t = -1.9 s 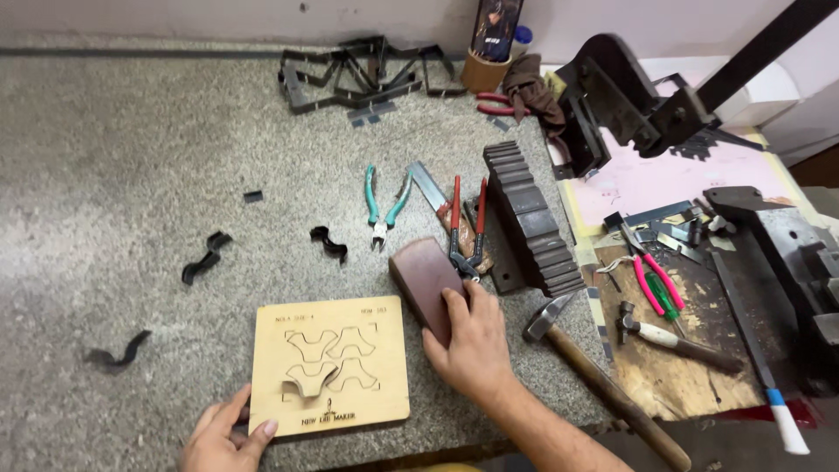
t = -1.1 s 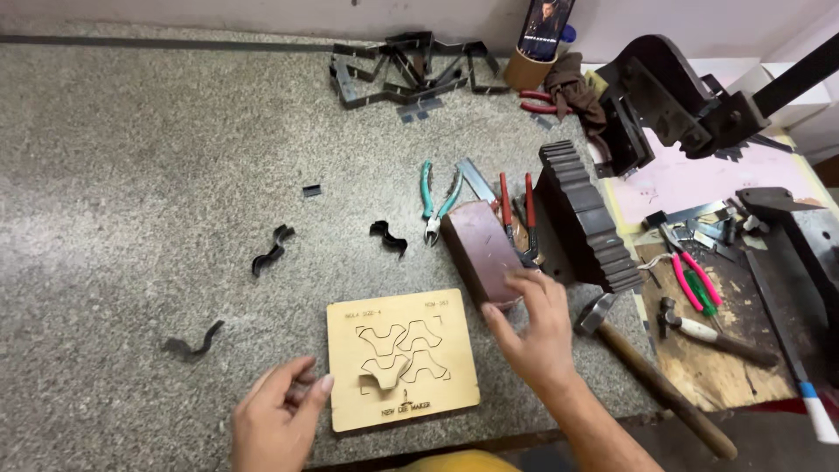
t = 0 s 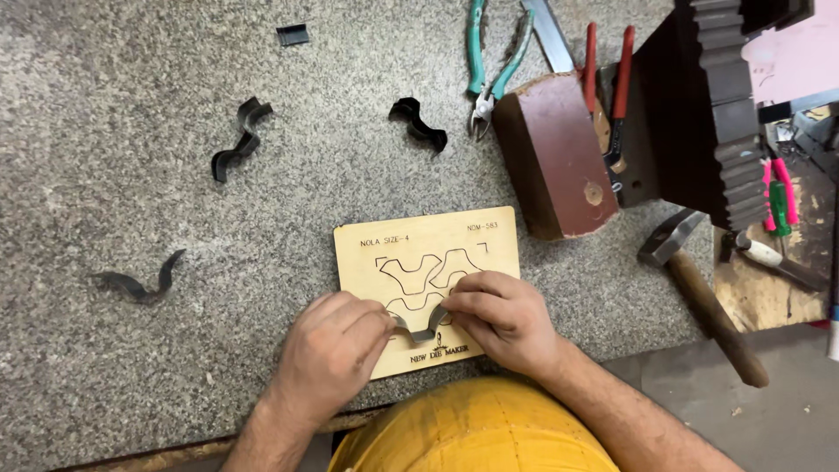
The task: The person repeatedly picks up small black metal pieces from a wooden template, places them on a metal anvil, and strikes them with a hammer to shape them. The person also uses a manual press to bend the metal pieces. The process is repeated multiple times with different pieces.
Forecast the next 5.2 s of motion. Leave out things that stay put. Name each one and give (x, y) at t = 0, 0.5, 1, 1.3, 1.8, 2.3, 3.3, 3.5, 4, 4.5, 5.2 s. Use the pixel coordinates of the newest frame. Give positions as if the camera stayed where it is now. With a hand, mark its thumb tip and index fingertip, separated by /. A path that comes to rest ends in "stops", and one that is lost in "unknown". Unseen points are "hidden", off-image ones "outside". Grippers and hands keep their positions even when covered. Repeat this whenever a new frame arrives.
curved black metal strip: (419, 333) (420, 330) (419, 329) (419, 330) (420, 330) (420, 330) (632, 306) (664, 276) (706, 224) (713, 210) (710, 209)
large wooden-handled hammer: (701, 295) (701, 295) (701, 295) (701, 295) (701, 295) (701, 295) (701, 295) (674, 280) (676, 314) (752, 324) (751, 314)
left hand: (394, 329)/(389, 326) (391, 332)/(392, 327) (386, 333)/(391, 325) (385, 335)/(391, 325) (382, 335)/(388, 326) (383, 331)/(384, 326) (633, 335)/(628, 300) (668, 304)/(656, 262) (707, 250)/(702, 200) (712, 235)/(715, 189) (713, 237)/(714, 191)
right hand: (451, 316)/(448, 303) (454, 314)/(447, 301) (453, 315)/(445, 304) (454, 316)/(446, 305) (455, 304)/(447, 287) (457, 302)/(448, 285) (696, 299)/(694, 280) (703, 315)/(730, 291) (705, 368)/(711, 345) (760, 407)/(804, 362) (754, 398)/(811, 355)

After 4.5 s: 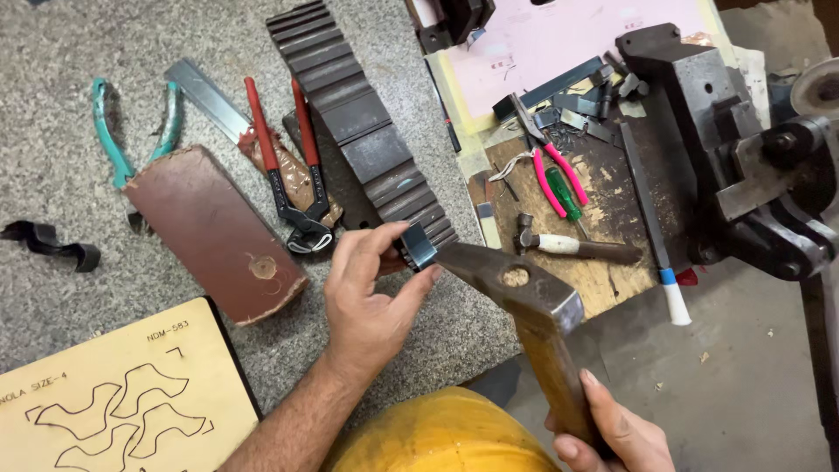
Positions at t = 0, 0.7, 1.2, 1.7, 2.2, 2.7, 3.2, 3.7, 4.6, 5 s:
curved black metal strip: (417, 246) (415, 246) (417, 247) (414, 248) (398, 277) (118, 461) (115, 445) outside (113, 450) (121, 447)
large wooden-handled hammer: (544, 341) (530, 336) (538, 340) (535, 344) (572, 332) (473, 331) (474, 324) stops
left hand: (435, 270)/(409, 224) (436, 273)/(410, 226) (437, 274)/(414, 230) (435, 275)/(409, 228) (408, 304)/(389, 250) outside/(105, 428) outside/(105, 470) outside outside outside
right hand: (568, 436)/(590, 379) (554, 430)/(575, 379) (560, 427)/(587, 378) (554, 422)/(583, 376) (574, 415)/(611, 366) (509, 381)/(516, 337) (360, 444)/(359, 416) outside/(211, 466) (221, 469)/(212, 438) (225, 465)/(216, 433)

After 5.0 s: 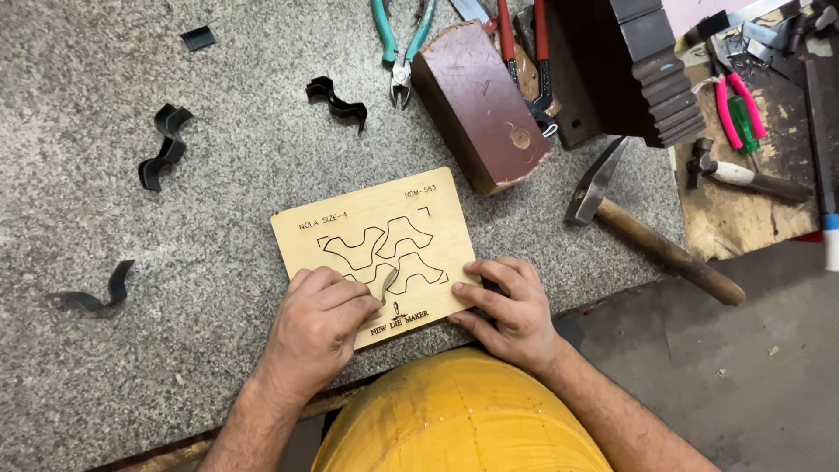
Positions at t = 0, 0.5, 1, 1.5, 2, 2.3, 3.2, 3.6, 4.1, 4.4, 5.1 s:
curved black metal strip: (385, 285) (384, 284) (384, 285) (383, 286) (357, 303) (362, 306) (361, 308) (374, 295) (456, 303) (543, 322) (674, 195)
left hand: (377, 313)/(375, 304) (371, 312)/(375, 303) (365, 310)/(376, 304) (357, 322)/(373, 313) (335, 313)/(333, 282) (328, 308)/(332, 295) (320, 316)/(322, 296) (367, 329)/(356, 294) (461, 335)/(437, 282) (538, 328)/(533, 295) (657, 175)/(656, 161)
right hand: (455, 317)/(458, 286) (455, 317)/(458, 285) (442, 309)/(444, 279) (400, 294)/(392, 264) (395, 297)/(376, 282) (392, 300)/(377, 283) (399, 299)/(381, 290) (411, 297)/(401, 289) (488, 336)/(494, 323) (608, 356)/(632, 312) (700, 217)/(685, 208)

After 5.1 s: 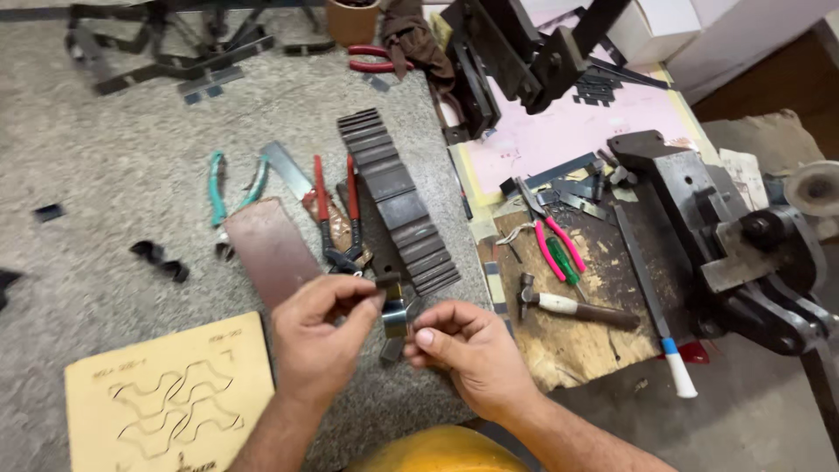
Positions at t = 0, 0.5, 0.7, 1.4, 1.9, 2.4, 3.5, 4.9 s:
curved black metal strip: (396, 315) (412, 273) (398, 278) (383, 197) (385, 203) (384, 205) (384, 202) (107, 416)
large wooden-handled hammer: (392, 349) (392, 349) (392, 349) (447, 357) (548, 351) (480, 258) (478, 262) (422, 359)
left hand: (373, 299)/(367, 288) (402, 278)/(399, 242) (398, 266)/(395, 252) (374, 183)/(371, 173) (375, 184)/(369, 186) (375, 188)/(371, 187) (375, 193)/(375, 191) (95, 415)/(91, 389)
right hand: (426, 332)/(420, 323) (406, 312)/(416, 302) (412, 307)/(418, 296) (478, 391)/(484, 360) (538, 406)/(554, 354) (489, 321)/(505, 260) (489, 332)/(502, 275) (448, 395)/(439, 358)

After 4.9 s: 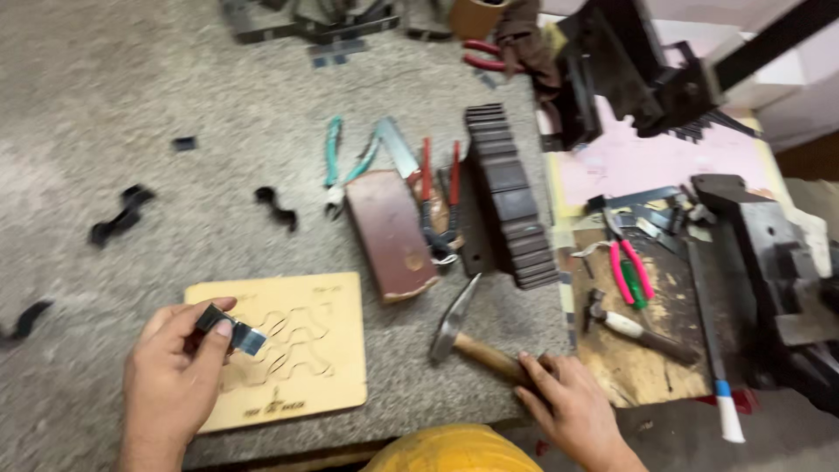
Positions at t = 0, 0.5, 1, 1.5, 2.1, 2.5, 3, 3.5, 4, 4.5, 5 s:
curved black metal strip: (236, 332) (256, 378) (255, 360) (255, 363) (262, 365) (267, 367) (269, 366) (257, 368) (348, 347) (493, 254) (492, 212)
large wooden-handled hammer: (492, 357) (503, 352) (503, 352) (503, 352) (503, 352) (503, 352) (503, 352) (503, 352) (503, 352) (507, 405) (585, 288)
left hand: (228, 328)/(227, 304) (259, 393)/(249, 370) (215, 399)/(211, 372) (222, 356)/(228, 343) (229, 357)/(236, 344) (217, 363)/(219, 348) (219, 366)/(219, 353) (247, 381)/(246, 362) (343, 347)/(346, 339) (490, 259)/(489, 255) (483, 215)/(481, 215)
right hand: (523, 395)/(523, 357) (336, 416)/(330, 382) (293, 363)/(272, 357) (302, 356)/(273, 349) (304, 357)/(279, 350) (309, 360)/(281, 351) (307, 359)/(283, 351) (286, 377)/(266, 354) (429, 377)/(439, 339) (543, 448)/(531, 416) (583, 321)/(599, 282)

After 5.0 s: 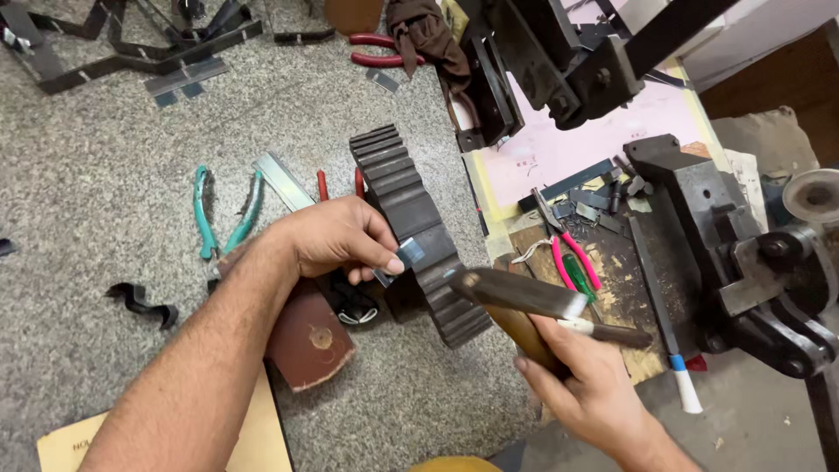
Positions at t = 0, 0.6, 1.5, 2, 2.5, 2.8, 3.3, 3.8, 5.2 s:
curved black metal strip: (404, 257) (399, 253) (391, 266) (357, 305) (214, 459) outside outside outside outside
large wooden-handled hammer: (522, 321) (483, 268) (460, 283) (541, 334) (473, 409) (438, 397) (471, 420) stops
left hand: (394, 266)/(392, 262) (390, 262)/(392, 258) (391, 258)/(394, 255) (347, 311)/(351, 302) (204, 470)/(208, 416) outside outside outside outside
right hand: (524, 367)/(534, 319) (495, 321)/(485, 258) (482, 322)/(466, 260) (524, 391)/(535, 332) (495, 456)/(485, 417) outside/(406, 443) outside outside outside

